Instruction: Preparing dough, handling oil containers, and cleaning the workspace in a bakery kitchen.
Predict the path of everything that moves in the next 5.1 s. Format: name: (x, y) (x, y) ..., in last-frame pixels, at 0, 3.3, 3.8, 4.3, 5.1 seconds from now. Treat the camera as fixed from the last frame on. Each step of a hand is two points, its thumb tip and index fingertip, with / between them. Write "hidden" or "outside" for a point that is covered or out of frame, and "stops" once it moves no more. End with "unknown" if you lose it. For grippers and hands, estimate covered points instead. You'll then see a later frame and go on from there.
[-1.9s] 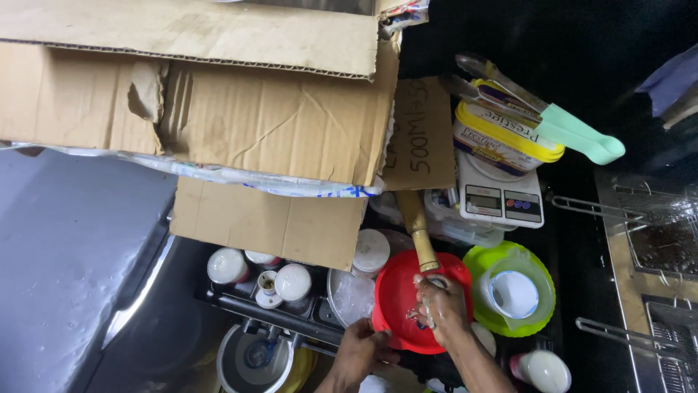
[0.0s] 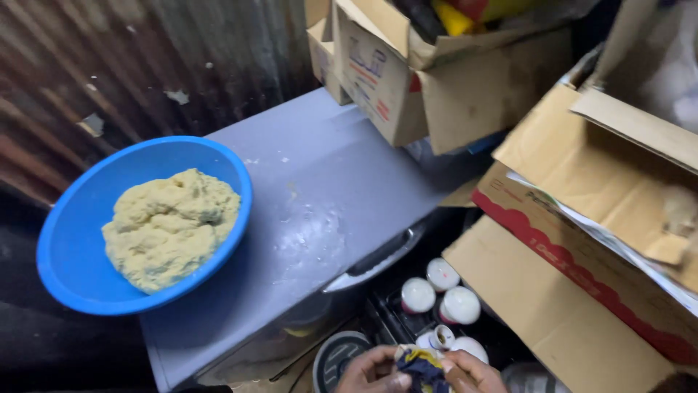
navy, yellow and beige cleaning rag: (423, 369) (315, 108) (276, 139) (287, 117) (348, 151)
blue plastic basin with dough: (145, 224) (145, 224) (145, 224) (161, 235) (163, 228)
right hand: (446, 363)/(436, 363) (299, 110)/(316, 97) (270, 140)/(270, 129) (274, 110)/(290, 95) (340, 158)/(353, 137)

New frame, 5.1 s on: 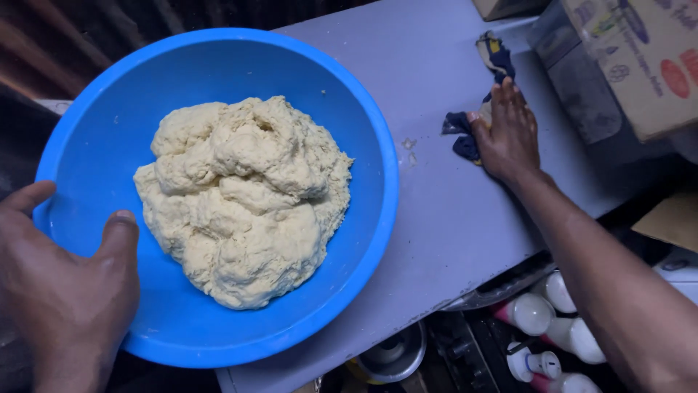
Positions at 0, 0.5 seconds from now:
navy, yellow and beige cleaning rag: (483, 107) (432, 188)
right hand: (473, 117)/(496, 84) (402, 207)/(433, 165)

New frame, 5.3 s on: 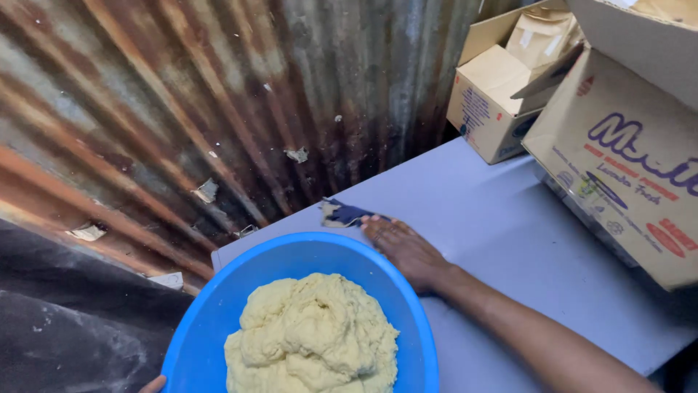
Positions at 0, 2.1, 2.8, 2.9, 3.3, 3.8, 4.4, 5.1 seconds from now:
navy, yellow and beige cleaning rag: (362, 222) (481, 327) (476, 329) (476, 329) (394, 319) (307, 344) (361, 377) (345, 279)
blue plastic basin with dough: hidden (322, 262) (442, 192) (450, 191) stops
right hand: (375, 261)/(366, 226) (449, 360)/(481, 313) (449, 352)/(489, 309) (447, 349)/(485, 308) (361, 334)/(385, 280) outside/(284, 336) outside/(354, 353) (309, 282)/(321, 242)

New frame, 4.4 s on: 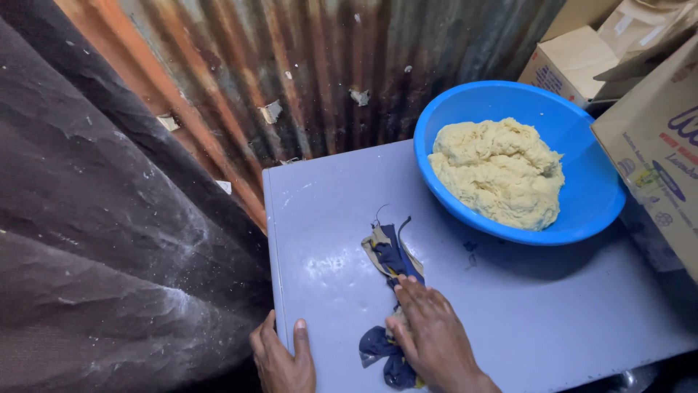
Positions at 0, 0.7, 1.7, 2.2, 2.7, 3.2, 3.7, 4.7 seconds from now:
navy, yellow and beige cleaning rag: (395, 300) (390, 220) (303, 280) (301, 191) (289, 247) (326, 202) (427, 253) (306, 300)
left hand: (300, 323)/(269, 312) (316, 343)/(285, 328) unknown
right hand: (384, 317)/(392, 280) (358, 215)/(375, 184) (266, 306)/(273, 268) (261, 179)/(281, 154) (258, 259)/(268, 217) (297, 215)/(312, 178) (413, 273)/(413, 237) (261, 314)/(277, 261)

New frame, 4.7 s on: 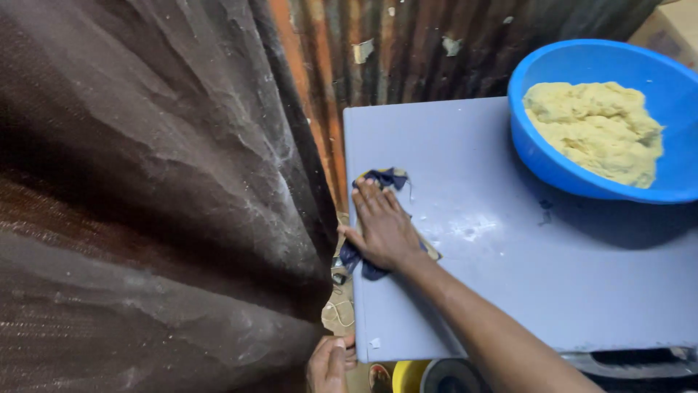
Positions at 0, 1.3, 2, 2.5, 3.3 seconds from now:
navy, yellow and beige cleaning rag: (376, 224) (515, 295) (584, 316) (476, 238) (416, 326)
left hand: (338, 344)/(358, 337) (329, 319)/(337, 301) (360, 291)/(343, 282) (357, 293)/(348, 283) (347, 319)/(353, 316)
right hand: (338, 226)/(353, 187) (534, 218)/(549, 215) (547, 296)/(567, 266) (433, 227)/(456, 192) (377, 383)/(380, 363)

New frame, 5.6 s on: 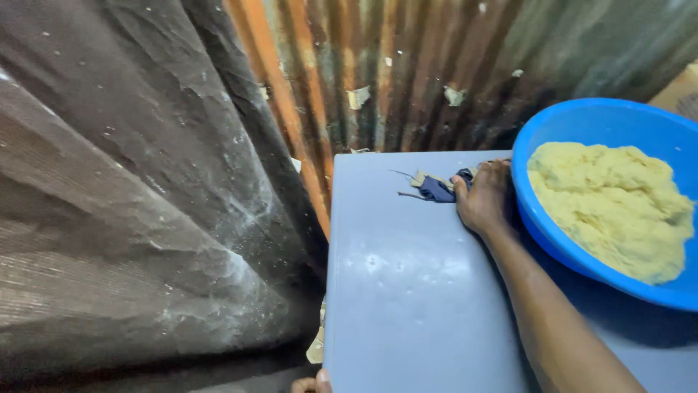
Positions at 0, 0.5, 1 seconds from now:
navy, yellow and beige cleaning rag: (453, 188) (524, 346) outside
right hand: (454, 176)/(483, 164) (518, 337)/(545, 302) outside

